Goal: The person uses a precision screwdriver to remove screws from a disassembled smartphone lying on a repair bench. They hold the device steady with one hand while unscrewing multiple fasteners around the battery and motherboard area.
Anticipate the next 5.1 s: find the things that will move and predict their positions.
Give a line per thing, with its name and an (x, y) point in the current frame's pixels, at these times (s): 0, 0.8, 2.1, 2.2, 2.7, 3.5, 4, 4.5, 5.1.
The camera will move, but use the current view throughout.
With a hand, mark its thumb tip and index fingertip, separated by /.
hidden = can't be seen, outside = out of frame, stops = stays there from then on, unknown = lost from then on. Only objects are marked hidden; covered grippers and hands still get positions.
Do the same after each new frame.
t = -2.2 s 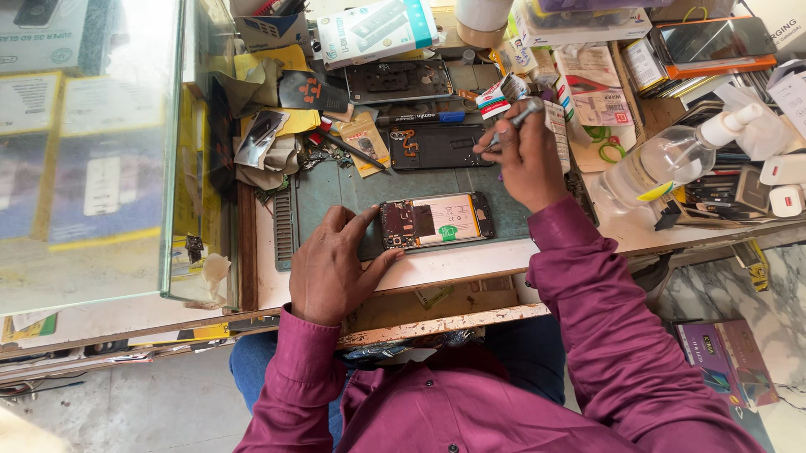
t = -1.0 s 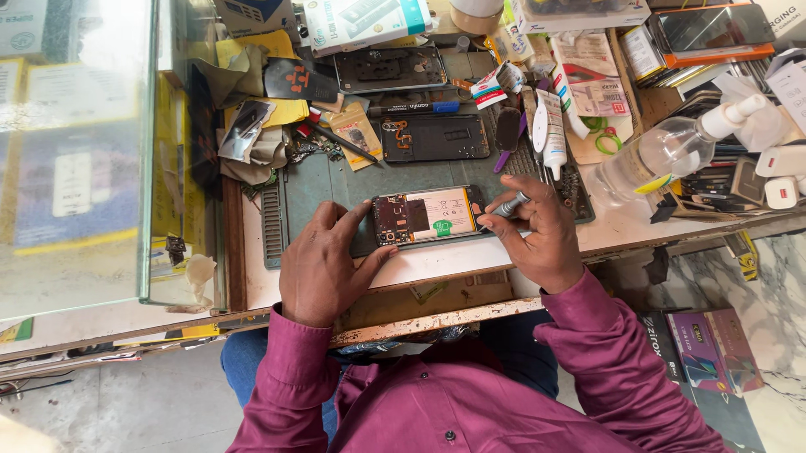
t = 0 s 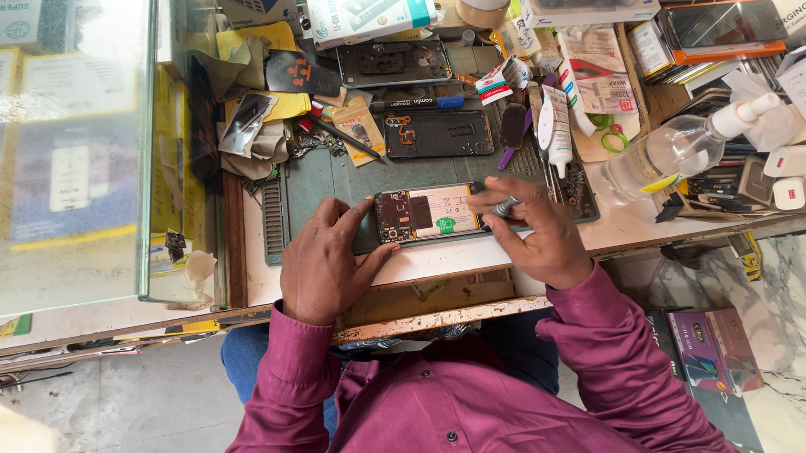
silver precision screwdriver: (502, 208) (512, 210) (507, 208) (505, 210) (507, 207) (506, 211) (508, 205) (509, 183) (507, 198)
right hand: (485, 221)/(493, 176) (506, 220)/(515, 171) (523, 217)/(510, 172) (520, 218)/(508, 172) (523, 211)/(513, 166) (520, 220)/(508, 174) (508, 219)/(522, 159) (505, 200)/(522, 133) (501, 214)/(514, 158)

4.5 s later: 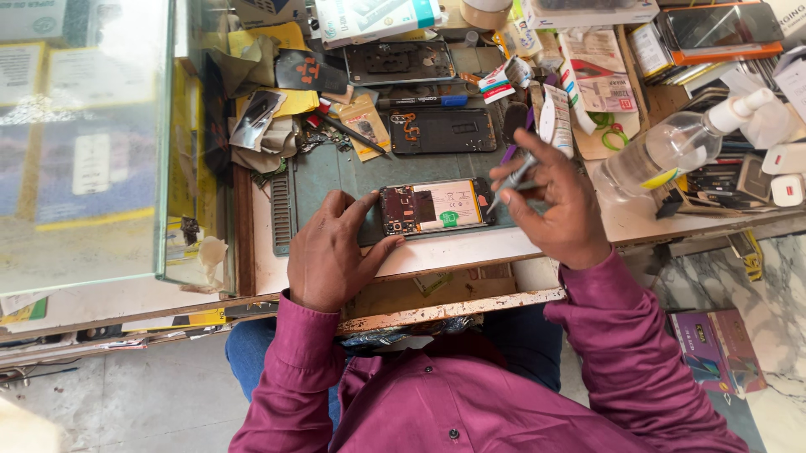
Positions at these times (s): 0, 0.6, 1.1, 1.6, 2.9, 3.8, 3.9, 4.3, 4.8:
silver precision screwdriver: (513, 180) (510, 195) (510, 201) (511, 203) (511, 202) (505, 204) (507, 199) stops
right hand: (508, 196)/(525, 131) (504, 210)/(517, 156) (507, 216)/(516, 165) (505, 216)/(516, 167) (503, 215)/(511, 160) (524, 211)/(509, 163) (505, 210)/(506, 162) (507, 212)/(519, 155) (510, 212)/(522, 160)

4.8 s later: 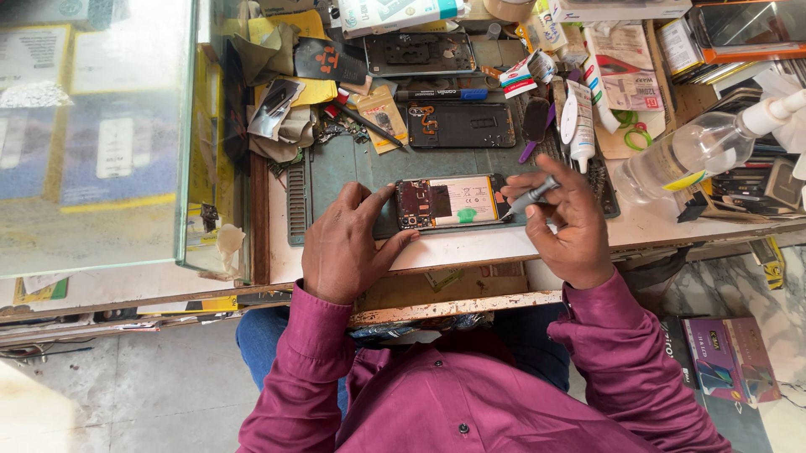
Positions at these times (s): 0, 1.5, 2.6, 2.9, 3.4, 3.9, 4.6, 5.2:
silver precision screwdriver: (530, 198) (533, 214) (535, 188) (530, 184) (533, 182) (540, 180) (563, 170) (575, 171)
small black phone speaker module: (500, 196) (500, 196) (500, 196) (501, 201) (501, 202) (503, 202) (517, 187) (528, 192)
left hand: (413, 235)/(389, 186) (510, 226)/(488, 162) (509, 226)/(486, 163) (508, 225)/(486, 167) (510, 226)/(488, 168) (509, 226)/(485, 164) (501, 233)/(486, 172) (498, 235)/(485, 174)
right hand: (527, 210)/(543, 157) (507, 221)/(514, 202) (515, 184)/(516, 177) (501, 188)/(506, 185) (502, 188)/(509, 187) (504, 187)/(508, 186) (525, 174)/(526, 173) (555, 167)/(548, 174)

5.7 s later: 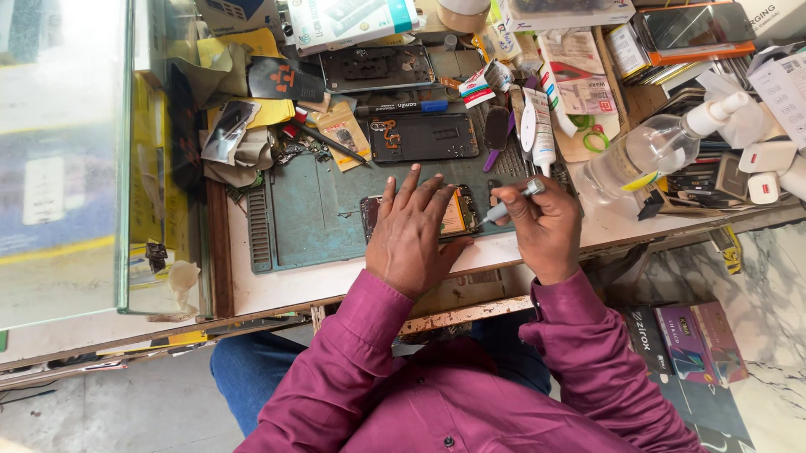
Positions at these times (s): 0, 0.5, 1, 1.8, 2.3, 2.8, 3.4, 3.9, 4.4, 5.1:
silver precision screwdriver: (510, 204) (523, 173) (511, 120) (515, 123) (532, 229) (521, 234) (470, 240) (452, 257) (451, 261) (459, 266)
left hand: (467, 243)/(449, 185) (467, 242)/(449, 184) (469, 240)/(448, 178) (470, 238)/(447, 168) (458, 211)/(437, 148) (461, 295)/(454, 280) (407, 261)/(369, 227) (412, 253)/(356, 211) (406, 255)/(358, 212) (425, 275)/(363, 217)
right hand: (507, 192)/(500, 192) (546, 159)/(522, 164) (485, 123)/(494, 113) (495, 125)/(495, 121) (526, 237)/(516, 225) (511, 249)/(500, 243) (463, 247)/(453, 258) (440, 262)/(452, 266) (440, 264)/(455, 269) (446, 272)/(453, 275)

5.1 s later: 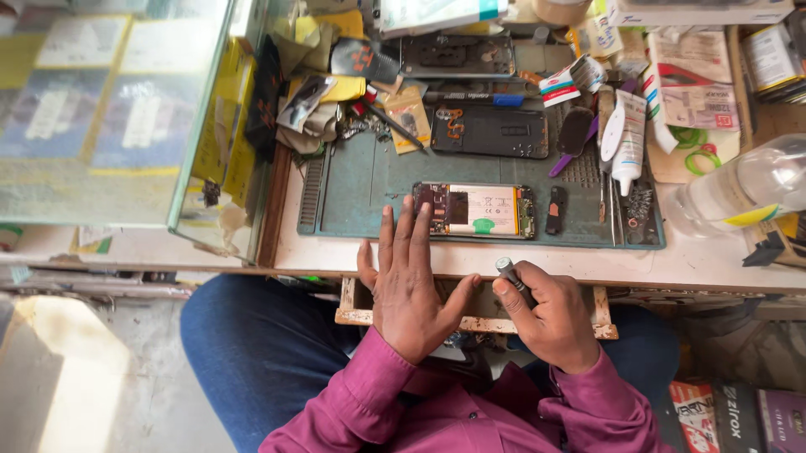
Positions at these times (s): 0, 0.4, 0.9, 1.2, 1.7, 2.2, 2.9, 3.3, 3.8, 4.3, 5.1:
silver precision screwdriver: (514, 279) (515, 275) (588, 271) (579, 259) (608, 239) (618, 239) (573, 258) (544, 272) (561, 266) (578, 229) (544, 176)
opened smartphone with exposed battery: (474, 210) (474, 210) (474, 210) (478, 210) (481, 211) (509, 214) (508, 214) (507, 215) (509, 215) (509, 214) (497, 211)
left hand: (473, 280)/(420, 207) (455, 279)/(423, 202) (467, 241)/(457, 157) (448, 236)/(434, 166) (436, 238)/(429, 203) (446, 281)/(453, 221) (448, 283)/(449, 218) (449, 273)/(449, 214) (452, 279)/(453, 250) (464, 280)/(458, 229) (439, 272)/(428, 225)
right hand: (498, 282)/(506, 288) (500, 277)/(508, 283) (571, 273)/(552, 272) (560, 257)/(553, 254) (572, 235)/(595, 223) (591, 231)/(613, 228) (554, 234)/(558, 223) (525, 248)/(536, 235) (545, 244)/(556, 236) (560, 232)/(557, 214) (529, 169)/(529, 159)

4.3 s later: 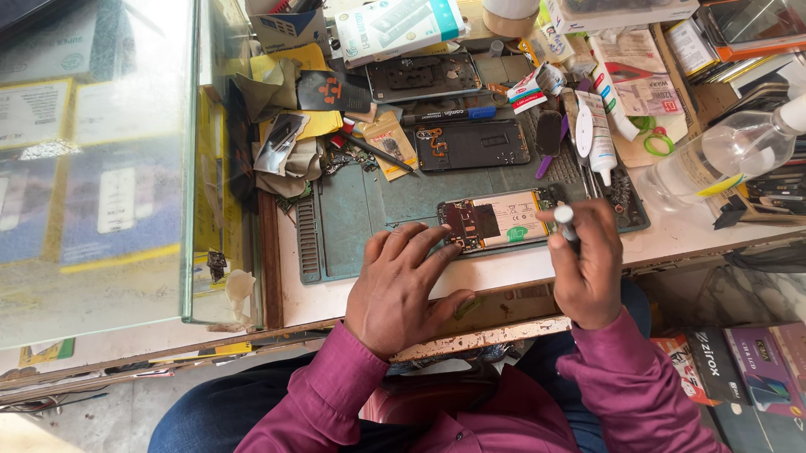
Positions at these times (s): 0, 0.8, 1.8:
silver precision screwdriver: (567, 224) (526, 179) (522, 185)
left hand: (471, 295)/(454, 244) (456, 294)/(436, 249) (46, 89)/outside
right hand: (551, 229)/(543, 213) (511, 175)/(508, 166) (507, 181)/(502, 174)

